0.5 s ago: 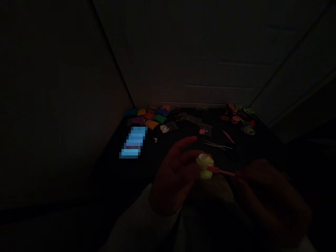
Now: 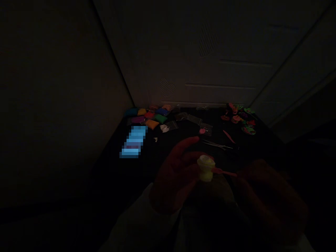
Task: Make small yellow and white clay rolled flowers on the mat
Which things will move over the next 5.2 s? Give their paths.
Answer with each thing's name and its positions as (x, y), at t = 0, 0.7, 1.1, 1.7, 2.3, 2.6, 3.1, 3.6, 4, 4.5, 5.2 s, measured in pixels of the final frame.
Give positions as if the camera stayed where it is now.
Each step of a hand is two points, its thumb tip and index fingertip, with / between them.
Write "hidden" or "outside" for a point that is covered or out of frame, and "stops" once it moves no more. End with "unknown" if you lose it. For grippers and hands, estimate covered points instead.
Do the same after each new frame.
yellow and white clay roll: (206, 168) (206, 167) (205, 164) (206, 167) (205, 168) (206, 168) (203, 162) (203, 161) (204, 162) stops
thin pink sculpting tool: (226, 173) (222, 174) (220, 176) (220, 173) (218, 178) (218, 177) (222, 173) (219, 173) (220, 171) (219, 174) (222, 174)
left hand: (202, 168)/(197, 140) (199, 164)/(202, 141) (202, 165)/(200, 139) (202, 167)/(199, 140) (202, 171)/(201, 143) (202, 169)/(204, 144) (199, 166)/(198, 141) (202, 168)/(194, 140) (202, 169)/(195, 141) stops

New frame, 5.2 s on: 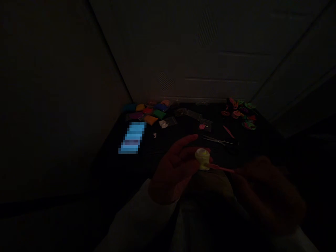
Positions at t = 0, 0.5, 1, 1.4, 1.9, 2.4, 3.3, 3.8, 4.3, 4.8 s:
yellow and white clay roll: (203, 159) (202, 158) (202, 158) (202, 158) (201, 159) (204, 161) (187, 147) (189, 150) (184, 141) (186, 141)
thin pink sculpting tool: (222, 169) (220, 171) (221, 168) (225, 168) (223, 167) (218, 168) (211, 149) (208, 145) (209, 140) (208, 140)
left hand: (200, 164)/(195, 137) (200, 164)/(193, 137) (200, 165)/(193, 138) (199, 162)/(194, 137) (196, 161)/(195, 138) (202, 168)/(201, 141) (185, 149)/(188, 136) (190, 156)/(186, 134) (187, 146)/(180, 130) (187, 145)/(187, 132)
right hand: (237, 180)/(236, 174) (237, 179)/(234, 175) (237, 178)/(235, 174) (242, 178)/(240, 175) (239, 178)/(237, 174) (232, 177)/(231, 174) (217, 155)/(216, 153) (209, 147)/(207, 146) (212, 143)/(210, 141) (211, 144)/(210, 141)

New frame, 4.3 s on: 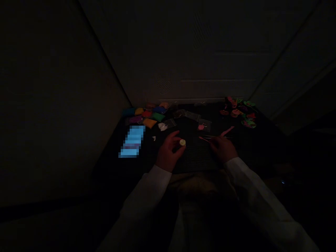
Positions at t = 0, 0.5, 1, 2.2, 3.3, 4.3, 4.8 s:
black-handled scissors: (212, 137) (212, 137) (212, 137) (212, 137) (212, 137) (220, 137) (221, 136)
left hand: (185, 148)/(179, 132) (187, 147)/(185, 133) (186, 146)/(183, 133) (184, 147)/(182, 134) (187, 149)/(182, 134) (188, 152)/(186, 141) (177, 143)/(180, 138)
right hand: (211, 143)/(209, 141) (211, 144)/(210, 142) (210, 144)/(210, 142) (211, 144)/(210, 142) (210, 143)/(209, 141) (232, 141)/(227, 137) (236, 147)/(229, 139)

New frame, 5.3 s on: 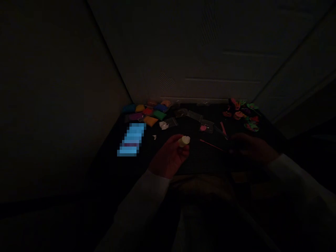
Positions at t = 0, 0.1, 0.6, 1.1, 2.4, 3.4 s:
yellow and white clay roll: (184, 141) (186, 141) (198, 147) (203, 149) (197, 142) (193, 139)
black-handled scissors: (221, 141) (221, 142) (208, 166) (208, 163) (204, 155) (199, 150)
left hand: (179, 142)/(181, 136) (181, 143)/(182, 136) (197, 156)/(191, 140) (203, 159)/(197, 144) (200, 150)/(194, 139) (196, 143)/(191, 136)

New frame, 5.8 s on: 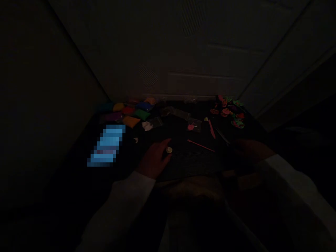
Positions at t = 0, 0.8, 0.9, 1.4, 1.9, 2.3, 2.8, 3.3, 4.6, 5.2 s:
yellow and white clay roll: (169, 150) (162, 145) (162, 145) (162, 144) (162, 144) (162, 144) (162, 144) (166, 146) hidden hidden
small yellow and white clay flower piece: (206, 120) (205, 117) (205, 116) (187, 141) (179, 151) (181, 150) (181, 150) (174, 147) stops
left hand: (171, 154)/(171, 139) (162, 148)/(162, 135) (162, 149)/(162, 135) (168, 148)/(170, 144) (156, 149)/(157, 147) (155, 149)/(157, 147) (164, 153)/(161, 139) (166, 150)/(166, 138) (170, 152)/(165, 138) (169, 152)/(165, 138)
right hand: (231, 148)/(231, 145) (205, 120)/(203, 114) (205, 119)/(202, 111) (189, 147)/(183, 128) (183, 155)/(176, 144) (182, 156)/(178, 145) (182, 154)/(180, 149) (175, 151)/(174, 146) stops

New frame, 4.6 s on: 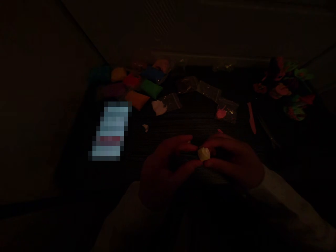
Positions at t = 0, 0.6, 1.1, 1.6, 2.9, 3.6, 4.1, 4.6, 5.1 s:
small yellow and white clay flower piece: (204, 154) (201, 152) (202, 152) (203, 147) (196, 140) stops
small clear bag of pink clay: (226, 112) (226, 112) (226, 112) (226, 112) (222, 115) (216, 161) (217, 194) (210, 200) (208, 197)
left hand: (197, 162)/(191, 138) (195, 161)/(189, 137) (194, 161)/(186, 135) (190, 156)/(176, 128) (173, 144)/(169, 131) (206, 176)/(204, 159) (211, 203)/(217, 191) (213, 208)/(208, 202) (211, 202)/(205, 194)
right hand: (205, 164)/(202, 152) (205, 160)/(199, 150) (205, 162)/(200, 150) (206, 155)/(201, 143) (227, 108)/(230, 108) (244, 181)/(235, 176) (245, 207)/(225, 191) (224, 210)/(212, 199) (217, 210)/(210, 201)

